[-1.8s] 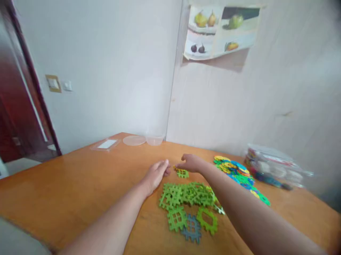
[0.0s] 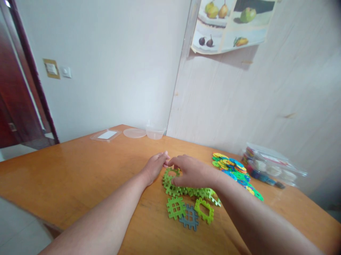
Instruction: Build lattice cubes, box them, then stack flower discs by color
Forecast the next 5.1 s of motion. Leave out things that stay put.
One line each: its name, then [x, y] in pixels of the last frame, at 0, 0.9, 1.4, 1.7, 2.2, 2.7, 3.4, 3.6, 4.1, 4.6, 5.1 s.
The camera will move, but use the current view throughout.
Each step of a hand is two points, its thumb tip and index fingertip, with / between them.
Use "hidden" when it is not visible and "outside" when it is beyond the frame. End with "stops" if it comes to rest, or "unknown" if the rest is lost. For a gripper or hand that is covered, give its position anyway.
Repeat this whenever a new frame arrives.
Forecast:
green lattice frame piece: [172, 176] [173, 183] [184, 162] [183, 165] [183, 164] [183, 165] hidden hidden hidden hidden hidden
green lattice frame piece: hidden hidden [181, 183] [181, 183] [181, 183] [181, 183] [185, 160] [184, 163] [184, 164] hidden hidden
green lattice frame piece: hidden hidden hidden hidden hidden hidden [187, 183] [187, 183] [189, 183] [189, 167] [184, 163]
right hand: [174, 181]/[168, 167] [173, 200]/[170, 183] [188, 165]/[182, 150] [186, 170]/[182, 154] [185, 171]/[181, 155] [191, 175]/[181, 163] [188, 166]/[184, 151] [187, 167]/[183, 152] [196, 189]/[185, 173] [191, 178]/[184, 160] [184, 171]/[182, 151]

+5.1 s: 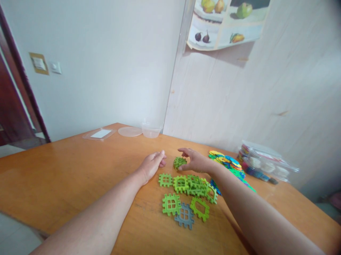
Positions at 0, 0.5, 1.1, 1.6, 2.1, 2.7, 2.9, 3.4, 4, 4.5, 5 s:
green lattice frame piece: [194, 181] [194, 181] [183, 160] [180, 161] hidden hidden hidden hidden hidden hidden hidden
green lattice frame piece: [181, 183] [181, 183] [181, 183] [181, 183] [182, 162] [181, 159] stops
green lattice frame piece: hidden hidden hidden hidden hidden hidden hidden hidden [198, 183] [199, 181] [195, 172]
left hand: [165, 151]/[166, 159] [165, 152]/[167, 159] [165, 151]/[166, 159] [165, 152]/[167, 159] [165, 152]/[167, 159] [165, 152]/[167, 159] [168, 153]/[170, 159] [175, 158]/[183, 162] [175, 157]/[181, 161] [173, 157]/[177, 162] [171, 156]/[175, 160]
right hand: [180, 169]/[179, 150] [199, 189]/[190, 173] [184, 166]/[182, 155] [186, 181]/[182, 171] [188, 168]/[185, 159] [184, 169]/[183, 152] [191, 164]/[189, 156] [192, 168]/[187, 169] [193, 169]/[191, 170] [198, 192]/[191, 178] [197, 173]/[197, 166]

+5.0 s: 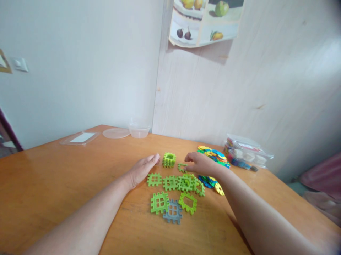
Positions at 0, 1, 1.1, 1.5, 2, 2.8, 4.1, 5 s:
green lattice frame piece: [199, 187] [199, 187] [199, 187] [201, 187] [201, 176] [183, 166] [183, 166] hidden
lime lattice frame piece: [186, 181] [186, 181] [186, 181] [186, 181] [186, 181] [186, 181] [192, 181] [182, 165]
right hand: [185, 170]/[186, 163] [185, 171]/[183, 163] [184, 170]/[182, 160] [198, 190]/[197, 177] [201, 184]/[196, 173] [190, 170]/[186, 163] [199, 190]/[190, 179] [182, 172]/[181, 158]

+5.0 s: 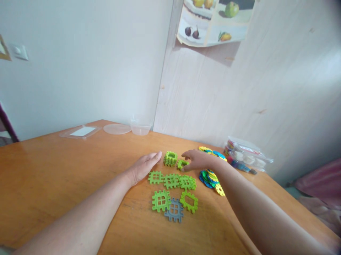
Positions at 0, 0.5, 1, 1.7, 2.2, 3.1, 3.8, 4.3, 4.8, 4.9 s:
green lattice window piece: [186, 181] [186, 181] [186, 181] [187, 181] [181, 167] [183, 155] [186, 164] stops
left hand: [161, 154]/[165, 159] [161, 154]/[165, 159] [160, 154]/[164, 160] [162, 155]/[165, 160] [170, 158]/[172, 156] [166, 156]/[167, 161] [162, 154]/[160, 159] stops
right hand: [183, 171]/[182, 157] [186, 170]/[181, 156] [187, 172]/[182, 156] [195, 189]/[186, 177] [190, 172]/[185, 169] [187, 163]/[185, 149] [192, 164]/[191, 156] [201, 169]/[200, 171] [198, 174]/[196, 174] [196, 182]/[193, 176]

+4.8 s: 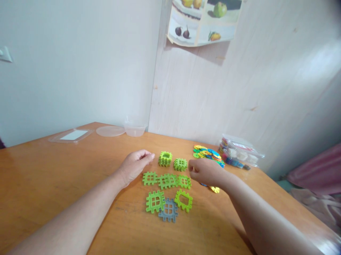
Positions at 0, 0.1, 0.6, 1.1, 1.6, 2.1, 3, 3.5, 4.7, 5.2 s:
green lattice window piece: [184, 181] [184, 181] [186, 180] [181, 168] [168, 170] [173, 164] [180, 164] [181, 162] hidden hidden
green lattice window piece: [166, 181] [166, 181] [166, 181] [166, 181] [166, 181] [166, 181] [166, 181] [167, 180] [181, 162] hidden
green lattice window piece: hidden hidden hidden hidden hidden hidden [173, 181] hidden [171, 180] [166, 172]
left hand: [155, 156]/[153, 161] [156, 156]/[154, 161] [161, 161]/[156, 167] [162, 164]/[160, 169] [164, 165]/[160, 169] [163, 163]/[162, 166] [153, 154]/[151, 159] [154, 156]/[152, 161] [158, 159]/[153, 165] [164, 168]/[164, 169]
right hand: [193, 173]/[191, 173] [190, 181]/[188, 175] [192, 184]/[196, 187] [187, 168]/[191, 178] [173, 168]/[172, 163] [173, 168]/[173, 151] [183, 167]/[179, 161] [173, 189]/[168, 173] [176, 185]/[175, 184] [172, 167]/[172, 175]

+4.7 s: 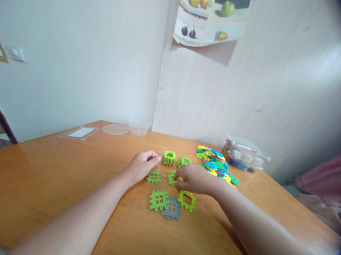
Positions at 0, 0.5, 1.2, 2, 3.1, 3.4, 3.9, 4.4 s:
green lattice window piece: [174, 179] [170, 171] [184, 154] [186, 160] hidden hidden hidden hidden
green lattice window piece: [153, 177] [153, 177] [153, 177] [153, 177] [185, 161] stops
lime lattice frame piece: [186, 200] [186, 200] [186, 200] [186, 200] [186, 200] [186, 200] [185, 170] [162, 155]
left hand: [162, 158]/[157, 164] [168, 167]/[167, 168] [161, 155]/[161, 159] [152, 160]/[153, 162] [150, 159]/[151, 160] [151, 158]/[151, 160] [150, 158]/[151, 161] [158, 152]/[159, 152]
right hand: [179, 184]/[178, 183] [176, 166]/[176, 175] [186, 160]/[185, 152] [165, 178]/[160, 171] [192, 162]/[188, 156] [190, 189]/[189, 181] [187, 179]/[184, 168] [165, 157]/[160, 155]

